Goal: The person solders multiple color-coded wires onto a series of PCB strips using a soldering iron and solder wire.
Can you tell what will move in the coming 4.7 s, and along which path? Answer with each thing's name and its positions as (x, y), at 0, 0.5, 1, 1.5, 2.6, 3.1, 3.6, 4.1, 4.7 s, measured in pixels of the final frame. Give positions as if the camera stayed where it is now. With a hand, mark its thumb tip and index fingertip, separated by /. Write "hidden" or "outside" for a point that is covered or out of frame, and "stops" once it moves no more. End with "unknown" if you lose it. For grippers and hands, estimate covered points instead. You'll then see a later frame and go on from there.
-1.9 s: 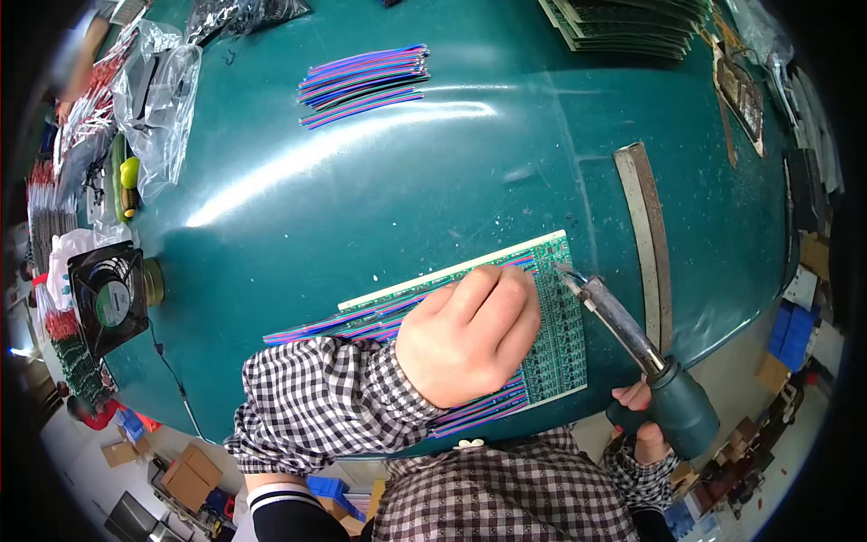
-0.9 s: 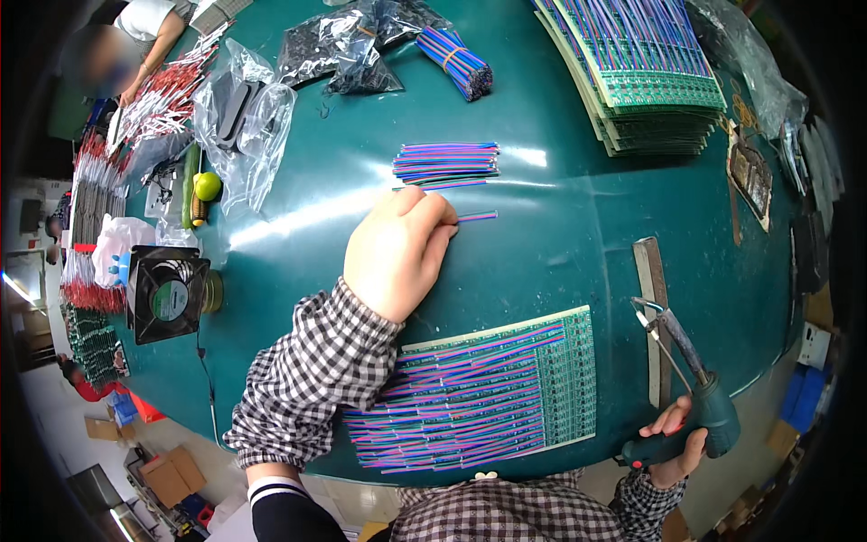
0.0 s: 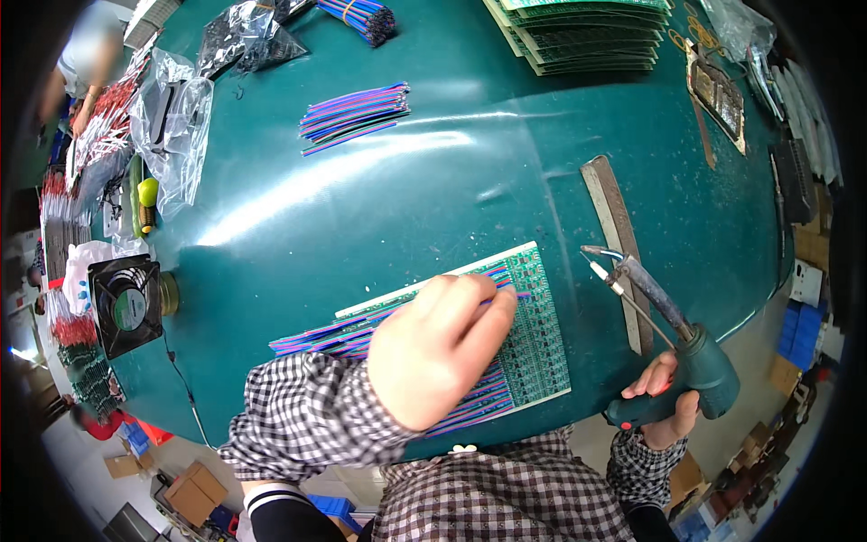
green soldering gun: (692, 344) (681, 360) (642, 385) (631, 386) (638, 386) stops
left hand: (476, 326)/(509, 289) (487, 333)/(510, 292) (487, 332)/(510, 293) (486, 334)/(509, 292) (485, 334)/(508, 293) (489, 335)/(504, 301) stops
right hand: (693, 403)/(659, 346) (675, 422)/(653, 359) (610, 438)/(616, 395) (597, 439)/(618, 389) (601, 442)/(610, 397) (603, 438)/(614, 395) (599, 437)/(612, 396) stops

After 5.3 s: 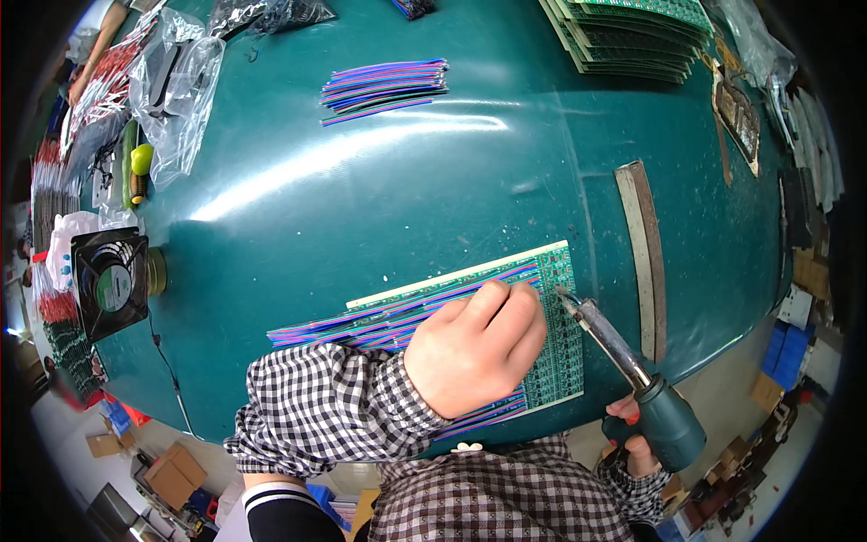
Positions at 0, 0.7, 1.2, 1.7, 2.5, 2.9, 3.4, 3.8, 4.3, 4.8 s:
green soldering gun: (650, 390) (646, 391) (643, 391) (650, 392) (647, 393) (644, 391) (652, 393) (696, 364) (726, 321) (724, 322)
multicolored ribbon wire: (534, 283) (535, 286) (534, 286) (533, 284) (534, 285) (534, 285) (535, 284) (535, 283) (486, 304) (486, 304)
multicolored ribbon wire: (377, 110) (377, 110) (377, 110) (377, 110) (377, 110) (377, 110) (377, 110) (377, 110) (396, 108) (427, 156)
right hand: (621, 448)/(625, 396) (618, 441)/(614, 409) (610, 445)/(614, 410) (613, 449)/(617, 402) (614, 451)/(617, 408) (612, 449)/(617, 407) (623, 452)/(635, 394) (694, 424)/(663, 370) (742, 352)/(705, 328) (737, 353)/(700, 332)

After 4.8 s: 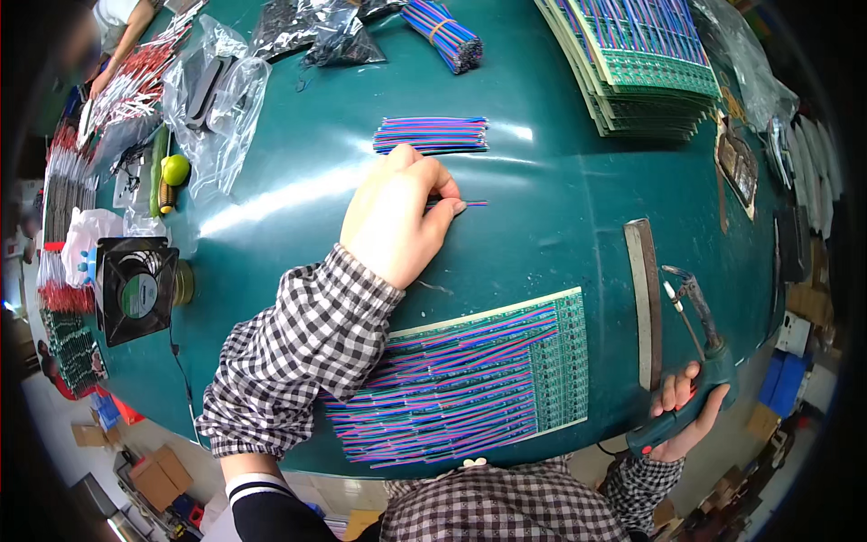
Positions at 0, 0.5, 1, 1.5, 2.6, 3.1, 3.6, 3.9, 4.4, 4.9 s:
green soldering gun: (714, 355) (703, 375) (684, 405) (639, 425) stops
multicolored ribbon wire: (461, 203) (560, 356) (544, 332) stops
left hand: (450, 203)/(440, 194) (530, 372)/(555, 358) (523, 367)/(547, 339) (523, 366)/(550, 339) (523, 370)/(545, 341) stops
right hand: (726, 382)/(692, 364) (715, 404)/(678, 382) (679, 454)/(661, 407) (611, 470)/(614, 436) (605, 471)/(613, 430) (603, 473)/(610, 435) (605, 471)/(612, 435) (610, 470)/(614, 434) (603, 470)/(614, 430) (609, 473)/(609, 439)

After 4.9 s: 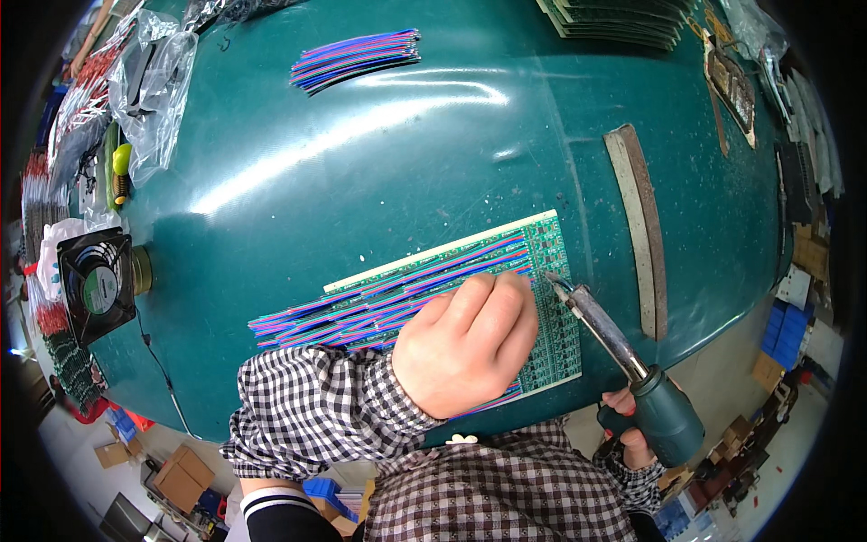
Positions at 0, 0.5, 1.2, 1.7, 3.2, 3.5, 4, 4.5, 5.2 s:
right hand: (612, 441)/(610, 398) (616, 441)/(627, 381) (602, 444)/(610, 399) (609, 442)/(614, 395) (606, 445)/(615, 394) (602, 442)/(616, 391) (602, 444)/(612, 391) (616, 447)/(624, 387) (603, 442)/(609, 399)

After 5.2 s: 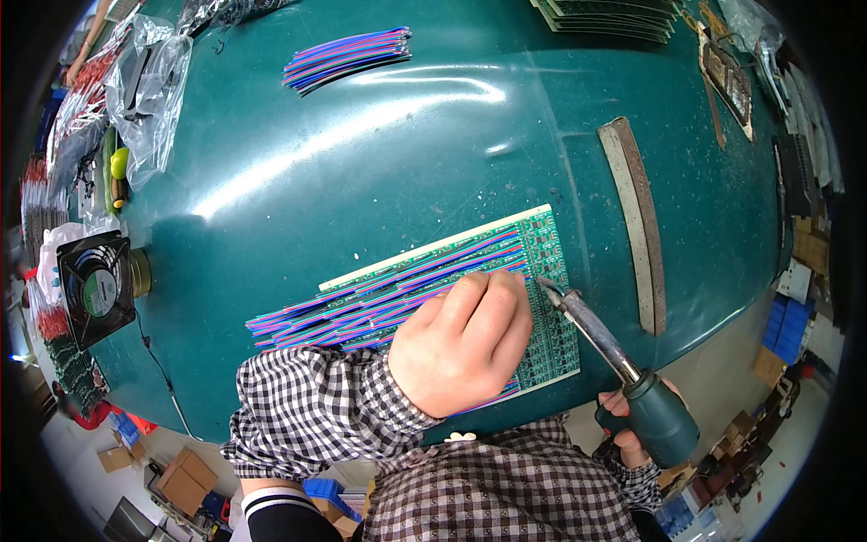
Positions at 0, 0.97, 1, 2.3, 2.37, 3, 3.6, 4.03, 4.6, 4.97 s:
green soldering gun: (638, 385) (644, 383) (644, 383) (733, 279) (733, 277) (735, 280) (734, 278) (779, 305) hidden (736, 325)
multicolored ribbon wire: hidden hidden hidden hidden hidden hidden (385, 79) (375, 81) (325, 188) (523, 302)
left hand: (496, 322)/(514, 284) (495, 325)/(511, 290) (495, 325)/(510, 290) (354, 76)/(351, 65) (356, 80)/(352, 69) (362, 91)/(356, 80) (358, 89)/(364, 74) (360, 89)/(365, 76) (313, 208)/(312, 189) (491, 330)/(522, 306)
right hand: (603, 439)/(609, 395) (610, 444)/(612, 396) (613, 444)/(613, 395) (741, 303)/(714, 279) (739, 301)/(710, 280) (741, 301)/(714, 278) (740, 301)/(712, 277) (781, 337)/(762, 303) unknown

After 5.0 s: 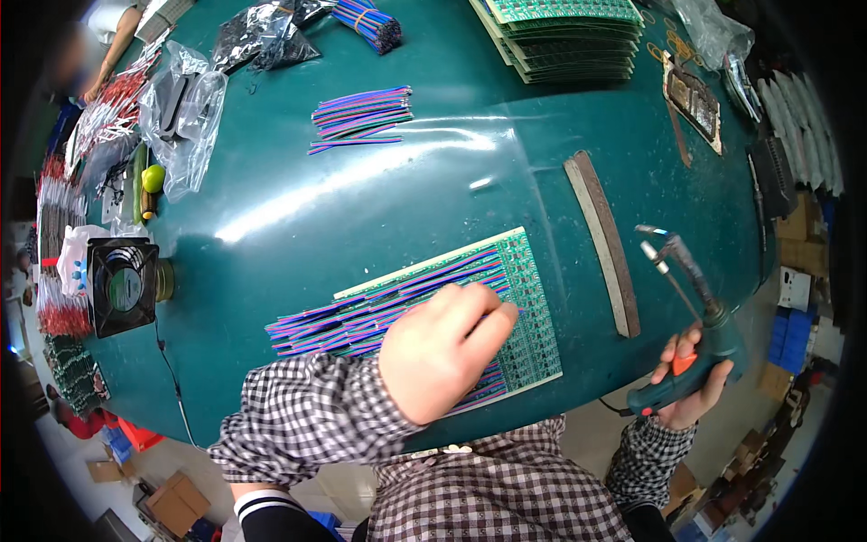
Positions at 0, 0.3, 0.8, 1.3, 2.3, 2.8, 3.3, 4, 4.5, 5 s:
green soldering gun: (717, 325) (680, 358) (636, 384) (619, 396) stops
right hand: (732, 367)/(696, 325) (686, 415)/(656, 364) (624, 436)/(609, 400) (576, 460)/(600, 404) (572, 458)/(600, 402) (578, 459)/(601, 406) (574, 454)/(596, 403) (575, 459)/(600, 402) (576, 462)/(601, 405) (570, 465)/(597, 408)

